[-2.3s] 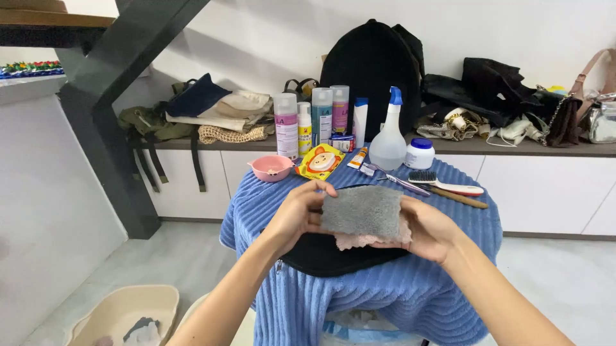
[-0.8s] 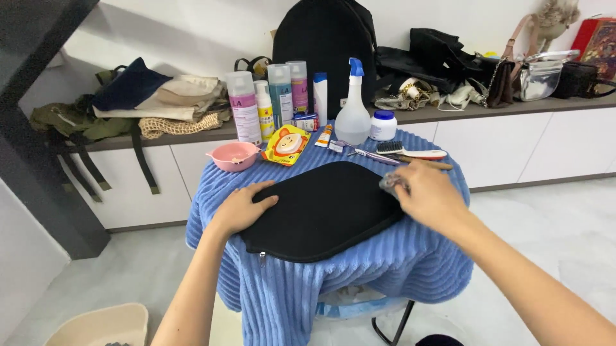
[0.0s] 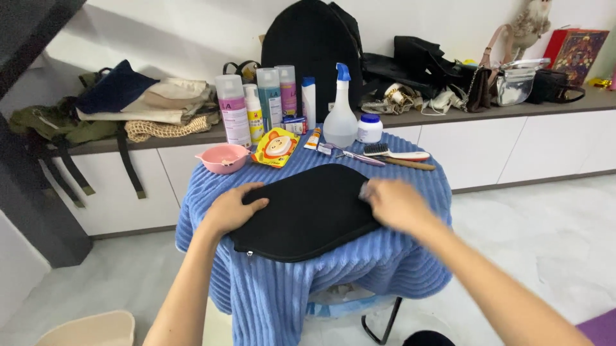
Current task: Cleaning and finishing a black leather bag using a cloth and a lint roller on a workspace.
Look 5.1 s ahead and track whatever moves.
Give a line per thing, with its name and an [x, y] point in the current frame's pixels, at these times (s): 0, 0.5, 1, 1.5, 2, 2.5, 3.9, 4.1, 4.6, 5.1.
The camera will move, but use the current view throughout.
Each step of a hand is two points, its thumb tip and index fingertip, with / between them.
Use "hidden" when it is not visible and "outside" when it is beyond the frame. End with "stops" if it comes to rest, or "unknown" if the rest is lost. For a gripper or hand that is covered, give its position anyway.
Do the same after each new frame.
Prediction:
black zippered pouch: [308, 212] [297, 226] [298, 226] [303, 218] [313, 201] [332, 213] [331, 220] [332, 222] [336, 202] [345, 206]
grey cleaning cloth: [367, 191] [301, 206] [290, 199] [342, 179] [349, 148] [352, 162] [345, 172] [313, 177] [320, 271] [269, 253]
left hand: [267, 199]/[262, 184] [267, 197]/[263, 182] [263, 199]/[265, 183] [259, 195]/[256, 183] [258, 174]/[256, 166] [281, 195]/[284, 186] [267, 203]/[274, 194] stops
right hand: [375, 200]/[369, 200] [298, 193]/[294, 189] [296, 208]/[294, 206] [348, 186]/[346, 180] [346, 133]/[348, 126] [355, 165]/[352, 165] [339, 161]/[339, 159] [319, 184]/[317, 187] [301, 268]/[292, 281] [278, 247]/[275, 258]

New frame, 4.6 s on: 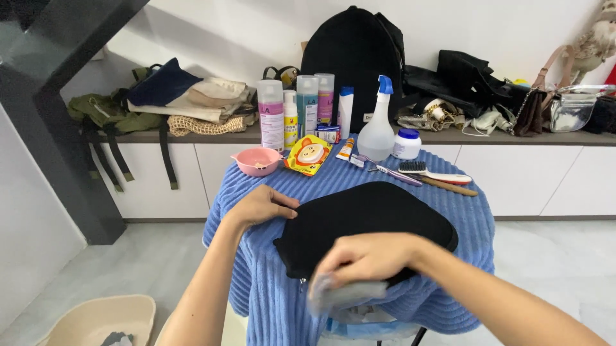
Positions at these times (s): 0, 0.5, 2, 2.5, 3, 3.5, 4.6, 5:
black zippered pouch: [364, 219] [373, 225] [358, 237] [357, 232] [354, 238] [362, 225] [360, 242] [356, 188]
grey cleaning cloth: [345, 293] [293, 265] [431, 221] [409, 308] [387, 227] [328, 319] [442, 197] [444, 199]
left hand: [294, 216]/[299, 207] [295, 216]/[299, 207] [295, 215]/[298, 204] [296, 214]/[298, 204] [301, 213]/[298, 204] [301, 212]/[299, 204] [313, 225]/[301, 208] [318, 162]/[309, 138]
right hand: [325, 288]/[313, 299] [302, 260]/[298, 271] [420, 199]/[404, 191] [399, 282]/[374, 289] [397, 242]/[387, 225] [331, 288]/[303, 292] [452, 192]/[447, 186] [456, 191]/[450, 178]

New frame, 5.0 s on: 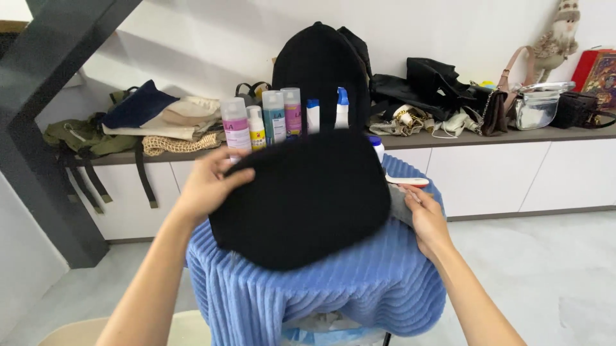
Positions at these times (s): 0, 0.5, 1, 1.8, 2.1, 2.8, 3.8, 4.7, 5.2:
black zippered pouch: [303, 199] [327, 215] [326, 218] [320, 229] [325, 222] [315, 215] [251, 233] [290, 238] [300, 239]
grey cleaning cloth: [399, 204] [400, 192] [380, 213] [344, 249] [335, 246] hidden [400, 183] [395, 191] [315, 240]
left hand: [263, 177]/[256, 154] [299, 238]/[290, 218] [264, 260]/[255, 255] [264, 252]/[267, 250] [325, 275]/[331, 244] [284, 221]/[287, 223] [331, 216]/[328, 206] [385, 269]/[368, 248] [243, 226]/[252, 217]
right hand: [409, 195]/[404, 183] [406, 195]/[402, 179] [255, 253]/[239, 236] [357, 265]/[341, 245] [350, 257]/[334, 236] [382, 205]/[383, 196] [397, 197]/[392, 166] [388, 190]/[394, 179] [328, 250]/[311, 240]

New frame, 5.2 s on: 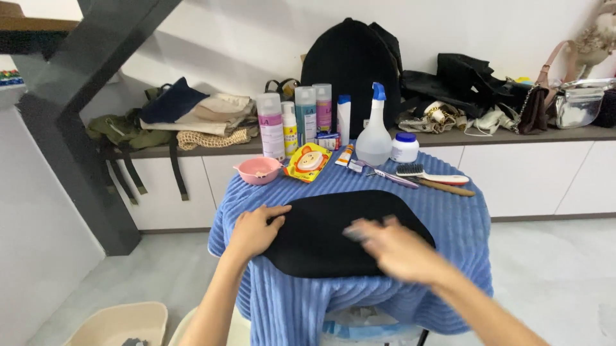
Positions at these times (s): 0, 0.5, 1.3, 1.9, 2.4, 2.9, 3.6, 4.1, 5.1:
black zippered pouch: [337, 233] [342, 235] [357, 230] [357, 230] [344, 245] [345, 223] [357, 234] [344, 244] [334, 246]
grey cleaning cloth: [356, 233] [372, 199] [264, 252] [256, 266] [322, 205] [279, 287] [263, 243] [338, 219] [333, 248]
left hand: [282, 217]/[289, 209] [277, 218]/[287, 210] [271, 223]/[278, 206] [272, 221]/[280, 208] [264, 236]/[265, 195] [260, 239]/[251, 184] [260, 237]/[256, 187] [258, 236]/[260, 193] [259, 236]/[265, 196]
right hand: [370, 243]/[351, 232] [389, 219]/[366, 201] [277, 257]/[257, 245] [270, 270]/[245, 261] [329, 217]/[321, 209] [292, 280]/[254, 286] [273, 254]/[247, 243] [354, 228]/[327, 217] [351, 256]/[312, 251]

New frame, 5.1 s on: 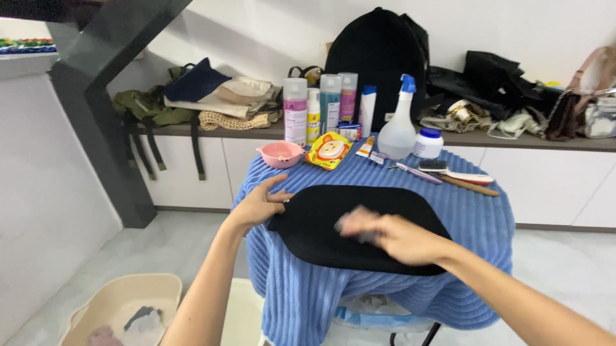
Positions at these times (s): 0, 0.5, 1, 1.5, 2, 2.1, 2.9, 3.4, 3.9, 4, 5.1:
black zippered pouch: [354, 231] [372, 221] [361, 228] [367, 231] [363, 238] [363, 238] [363, 238] [363, 238] [368, 240] [365, 238] [374, 225]
grey cleaning cloth: [358, 231] [285, 233] [373, 277] [456, 180] [316, 190] [253, 198] [144, 341] hidden hidden hidden hidden
red and white lint brush: [455, 173] [455, 173] [455, 173] [455, 173] [455, 173] [455, 173] hidden hidden [449, 173] [448, 172] [432, 190]
left hand: [285, 214]/[291, 177] [283, 216]/[290, 178] [280, 212]/[288, 179] [351, 189]/[359, 162] [310, 180]/[307, 176] [242, 193]/[238, 188] [134, 342]/[139, 341] [184, 220]/[187, 212] [324, 195]/[302, 209] [325, 196]/[310, 199] [328, 178]/[325, 183]
right hand: [375, 240]/[337, 232] [295, 239]/[261, 237] [391, 280]/[370, 292] [464, 178]/[464, 151] [370, 186]/[364, 175] [374, 188]/[367, 180] [400, 191]/[392, 190] [376, 196]/[368, 195] [456, 181]/[456, 174] [459, 181]/[457, 171] [436, 190]/[430, 184]

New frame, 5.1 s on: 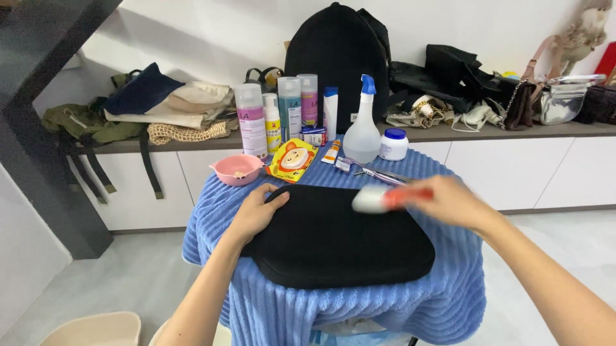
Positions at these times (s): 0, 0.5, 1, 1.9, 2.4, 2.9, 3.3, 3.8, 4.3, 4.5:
red and white lint brush: [393, 198] [396, 234] [422, 187] [442, 186] [440, 213] [454, 230] [431, 191] [410, 214] [393, 166] [364, 222]
left hand: [286, 193]/[283, 197] [284, 193]/[281, 197] [285, 194]/[283, 198] [282, 195]/[283, 196] [283, 194]/[282, 197] [284, 196]/[283, 196] [284, 194]/[283, 195] [270, 185]/[271, 208] [262, 186]/[270, 186] [261, 188]/[270, 187]
right hand: [396, 199]/[391, 192] [413, 234]/[397, 227] [428, 188]/[418, 184] [450, 184]/[445, 180] [453, 212]/[436, 212] [470, 223]/[452, 226] [444, 188]/[438, 190] [426, 203]/[408, 205] [397, 167]/[398, 162] [377, 209]/[369, 209]

